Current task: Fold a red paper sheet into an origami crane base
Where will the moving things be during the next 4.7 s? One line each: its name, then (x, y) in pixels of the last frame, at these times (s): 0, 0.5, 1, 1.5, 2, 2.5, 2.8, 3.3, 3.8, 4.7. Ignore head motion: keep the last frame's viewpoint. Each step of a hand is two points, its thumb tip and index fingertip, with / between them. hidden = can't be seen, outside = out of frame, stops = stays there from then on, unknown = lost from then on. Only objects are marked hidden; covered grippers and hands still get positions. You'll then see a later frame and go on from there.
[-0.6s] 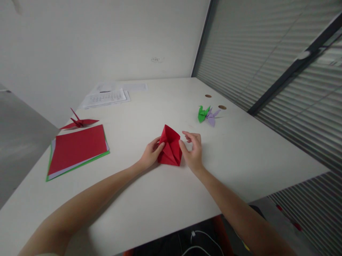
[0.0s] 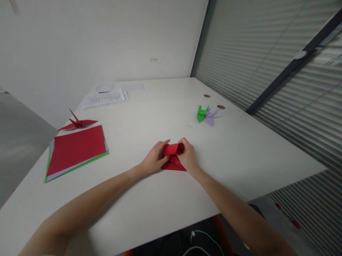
folded red paper: (173, 156) (165, 159) (170, 156) (170, 160) (171, 161) (171, 157) (170, 158) (168, 160) (169, 162) (171, 162)
left hand: (167, 156)/(171, 141) (162, 149)/(165, 137) (164, 156)/(167, 138) (164, 154)/(169, 148) (165, 155)/(169, 148) (166, 154)/(167, 143) (165, 155)/(164, 141) (162, 143)/(161, 134) (161, 145)/(159, 144) (160, 141)/(157, 141)
right hand: (177, 149)/(178, 148) (166, 152)/(166, 151) (171, 150)/(171, 146) (173, 151)/(167, 148) (174, 153)/(168, 150) (173, 150)/(173, 149) (175, 148)/(178, 146) (169, 152)/(172, 151) (169, 153)/(171, 150) (168, 153)/(168, 150)

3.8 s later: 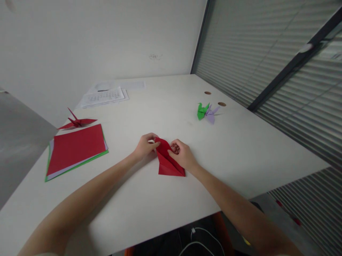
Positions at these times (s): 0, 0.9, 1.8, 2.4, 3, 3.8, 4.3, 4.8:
folded red paper: (169, 160) (171, 160) (172, 159) (165, 170) (159, 172) (162, 170) (166, 156) (166, 159)
left hand: (161, 143)/(159, 142) (160, 140)/(156, 140) (161, 139)/(160, 139) (165, 145)/(165, 145) (168, 145)/(165, 148) (166, 142)/(164, 145) (162, 138)/(167, 145) (169, 143)/(171, 145)
right hand: (169, 151)/(171, 149) (168, 151)/(168, 148) (170, 151)/(167, 143) (173, 143)/(167, 148) (166, 149)/(167, 148) (166, 148)/(166, 148) (176, 138)/(176, 138) (174, 141)/(175, 140)

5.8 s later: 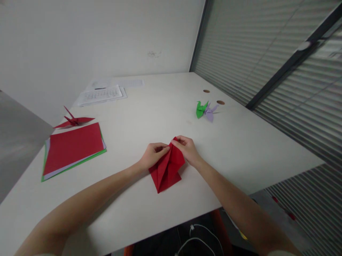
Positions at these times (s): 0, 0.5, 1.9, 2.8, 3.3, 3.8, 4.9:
folded red paper: (167, 166) (167, 169) (166, 170) (165, 156) (166, 159) (164, 165) (166, 168)
left hand: (171, 147)/(172, 150) (172, 148)/(172, 152) (172, 149)/(170, 153) (165, 141)/(164, 141) (166, 140)/(167, 140) (164, 138)/(165, 139) (163, 138)/(166, 142)
right hand: (171, 141)/(172, 143) (169, 142)/(170, 144) (170, 142)/(170, 145) (168, 142)/(166, 142) (166, 146)/(167, 143) (163, 151)/(164, 148) (164, 146)/(165, 149)

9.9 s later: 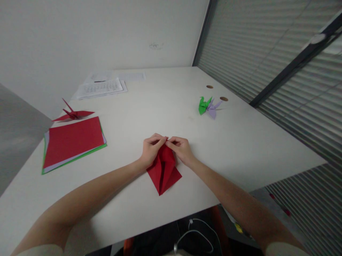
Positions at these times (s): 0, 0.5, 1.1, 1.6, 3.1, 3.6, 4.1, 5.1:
folded red paper: (164, 169) (163, 169) (163, 171) (181, 161) stops
left hand: (167, 138)/(168, 141) (169, 138)/(168, 142) (173, 142)/(172, 146) (179, 158)/(181, 140) (190, 190)/(181, 177) (188, 184)/(191, 167) (183, 192)/(195, 177) (181, 191)/(195, 180)
right hand: (165, 142)/(167, 145) (170, 139)/(169, 138) (171, 139)/(171, 142) (179, 133)/(179, 136) (172, 135)/(172, 140) (173, 135)/(175, 141) (175, 131)/(178, 142) (174, 133)/(178, 142)

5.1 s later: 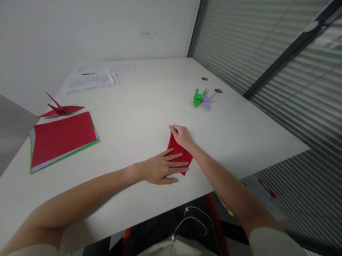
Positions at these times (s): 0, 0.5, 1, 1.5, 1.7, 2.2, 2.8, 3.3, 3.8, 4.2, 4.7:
left hand: (177, 182)/(190, 171) (177, 182)/(190, 173) (177, 183)/(191, 173) (177, 182)/(190, 174) (178, 183)/(191, 174) (178, 183)/(191, 173) (177, 182)/(191, 174) (177, 182)/(191, 174) (178, 170)/(189, 162) (174, 162)/(176, 143) (175, 161)/(174, 141)
right hand: (169, 126)/(173, 135) (169, 124)/(176, 133) (168, 128)/(171, 130) (174, 121)/(173, 125) (173, 141)/(169, 137) (173, 150)/(167, 140) (173, 146)/(168, 134) (181, 143)/(173, 135) (184, 157)/(177, 150) (180, 159)/(173, 150) (180, 162)/(174, 154)

